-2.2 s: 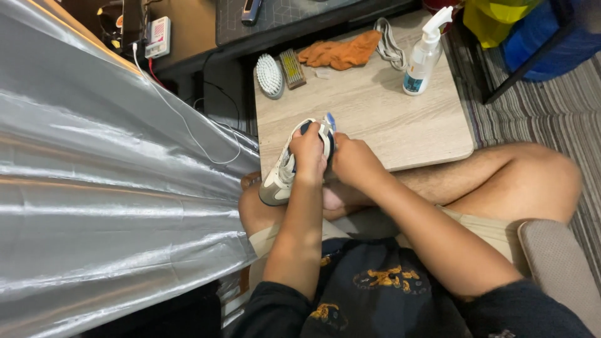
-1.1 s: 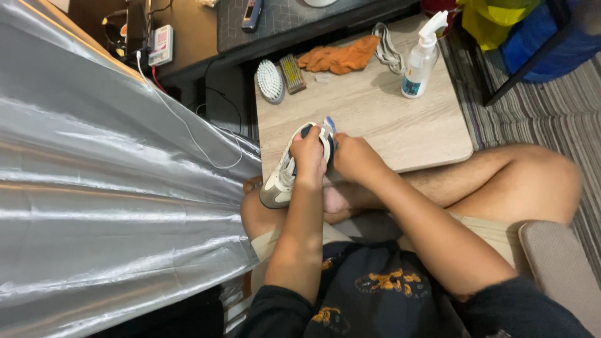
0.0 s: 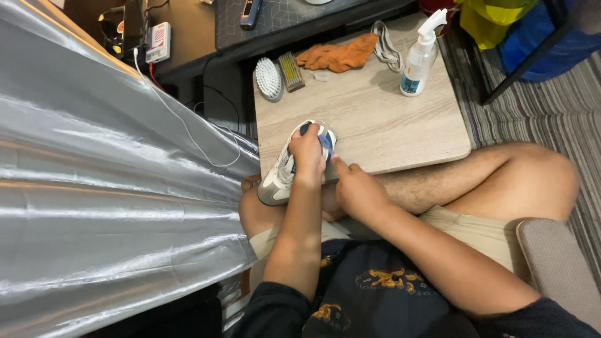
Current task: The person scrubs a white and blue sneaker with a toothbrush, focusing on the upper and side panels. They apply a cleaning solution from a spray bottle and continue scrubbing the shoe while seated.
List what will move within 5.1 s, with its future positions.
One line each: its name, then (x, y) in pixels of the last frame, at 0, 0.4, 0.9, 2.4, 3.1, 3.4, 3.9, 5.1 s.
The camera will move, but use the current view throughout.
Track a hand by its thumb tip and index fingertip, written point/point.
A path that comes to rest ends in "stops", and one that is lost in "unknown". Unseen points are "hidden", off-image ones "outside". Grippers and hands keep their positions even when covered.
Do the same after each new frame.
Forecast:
blue toothbrush: (333, 157) (336, 152) (330, 143) (334, 152) (331, 139) (352, 133) (377, 122) (387, 116)
left hand: (319, 123)/(318, 125) (316, 123)/(316, 126) (315, 121)/(315, 123) (314, 121)/(314, 122) (314, 119)/(315, 122) (315, 118)/(315, 120) (323, 126)/(313, 129) (326, 130)/(326, 137)
right hand: (346, 183)/(339, 158) (347, 176)/(341, 152) (342, 170)/(336, 145) (344, 179)/(338, 154) (341, 167)/(335, 145) (360, 141)/(357, 132) (392, 111)/(401, 116) (415, 91)/(431, 101)

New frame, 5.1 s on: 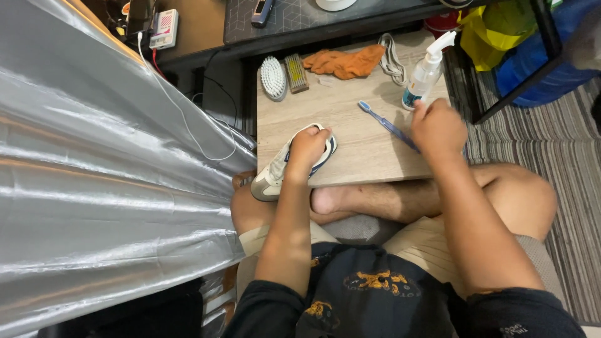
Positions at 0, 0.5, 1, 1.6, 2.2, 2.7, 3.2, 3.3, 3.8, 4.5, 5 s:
white and blue sneaker: (286, 163) (287, 164) (292, 167) (294, 166) (295, 163) (295, 163) (294, 164) (294, 163) (302, 157) (312, 173) (322, 192)
blue toothbrush: (389, 127) (389, 127) (389, 127) (389, 127) (389, 127) (389, 127) (389, 127) (389, 127) (389, 127) (382, 129) (344, 190)
clear spray bottle: (424, 76) (428, 71) (418, 115) (371, 212) (373, 208) (371, 209) (384, 187) (393, 153) (405, 92) stops
left hand: (327, 133)/(326, 140) (326, 123)/(322, 145) (341, 143)/(328, 160) (347, 162)/(339, 170) (344, 162)/(342, 165) (341, 161)/(338, 166) (341, 160)/(338, 166) (335, 160)/(331, 167) (293, 132)/(292, 142) (271, 147)/(289, 127) (284, 152)/(312, 137)
right hand: (417, 104)/(431, 115) (408, 76)/(449, 41) (412, 109)/(446, 65) (350, 194)/(343, 183) (358, 182)/(348, 183) (357, 183)/(347, 186) (375, 158)/(367, 152) (389, 134)/(396, 118) (407, 76)/(429, 58) (396, 141)/(395, 130) (364, 193)/(357, 182)

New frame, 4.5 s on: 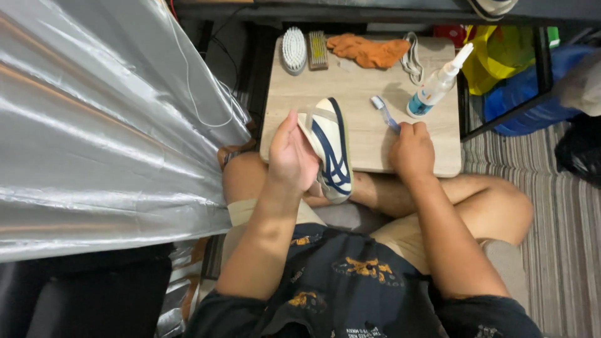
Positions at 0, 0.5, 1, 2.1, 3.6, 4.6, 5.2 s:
white and blue sneaker: (329, 148) (337, 169) (343, 176) (343, 151) (353, 158) (358, 155) (370, 152)
blue toothbrush: (393, 123) (368, 167) (384, 173) (416, 152) (406, 148) stops
left hand: (295, 114)/(313, 99) (309, 121)/(336, 113) (316, 124)/(346, 121) (311, 123)/(356, 140) (338, 130)/(343, 159) (348, 131)/(347, 154) (340, 123)/(388, 147)
right hand: (402, 138)/(403, 127) (382, 175)/(376, 163) (398, 179)/(392, 169) (427, 146)/(418, 152) (413, 129)/(419, 157) (419, 130)/(423, 160) (420, 128)/(431, 148)

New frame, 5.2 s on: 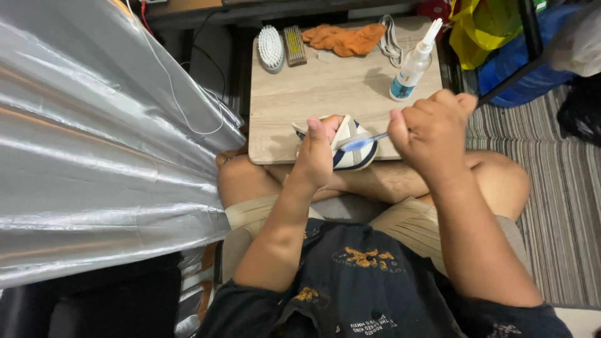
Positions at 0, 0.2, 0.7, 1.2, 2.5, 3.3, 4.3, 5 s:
blue toothbrush: (383, 136) (390, 133) (381, 136) (376, 141) (380, 140) (390, 132) (398, 134) (390, 140)
left hand: (311, 119)/(364, 136) (310, 123)/(364, 137) (313, 126)/(369, 136) (305, 120)/(373, 127) stops
right hand: (395, 113)/(409, 132) (404, 109)/(418, 132) (395, 110)/(411, 135) (387, 115)/(402, 138) (388, 117)/(404, 135) (409, 108)/(419, 130) (419, 110)/(432, 140) (409, 116)/(421, 141)

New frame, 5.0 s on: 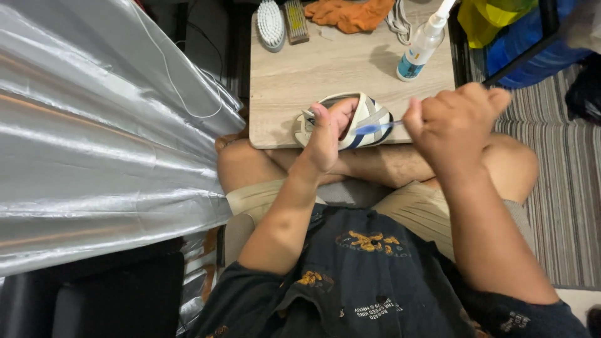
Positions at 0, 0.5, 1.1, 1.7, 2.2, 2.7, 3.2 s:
left hand: (312, 107)/(380, 109) (313, 105)/(375, 110) (303, 97)/(372, 103) (313, 106)/(375, 104) (310, 106)/(374, 101) (297, 95)/(361, 101) (333, 97)/(355, 117)
right hand: (419, 97)/(430, 124) (423, 86)/(432, 114) (403, 104)/(415, 125) (427, 87)/(436, 125) (417, 89)/(426, 123) (417, 99)/(424, 125) (432, 89)/(436, 125)

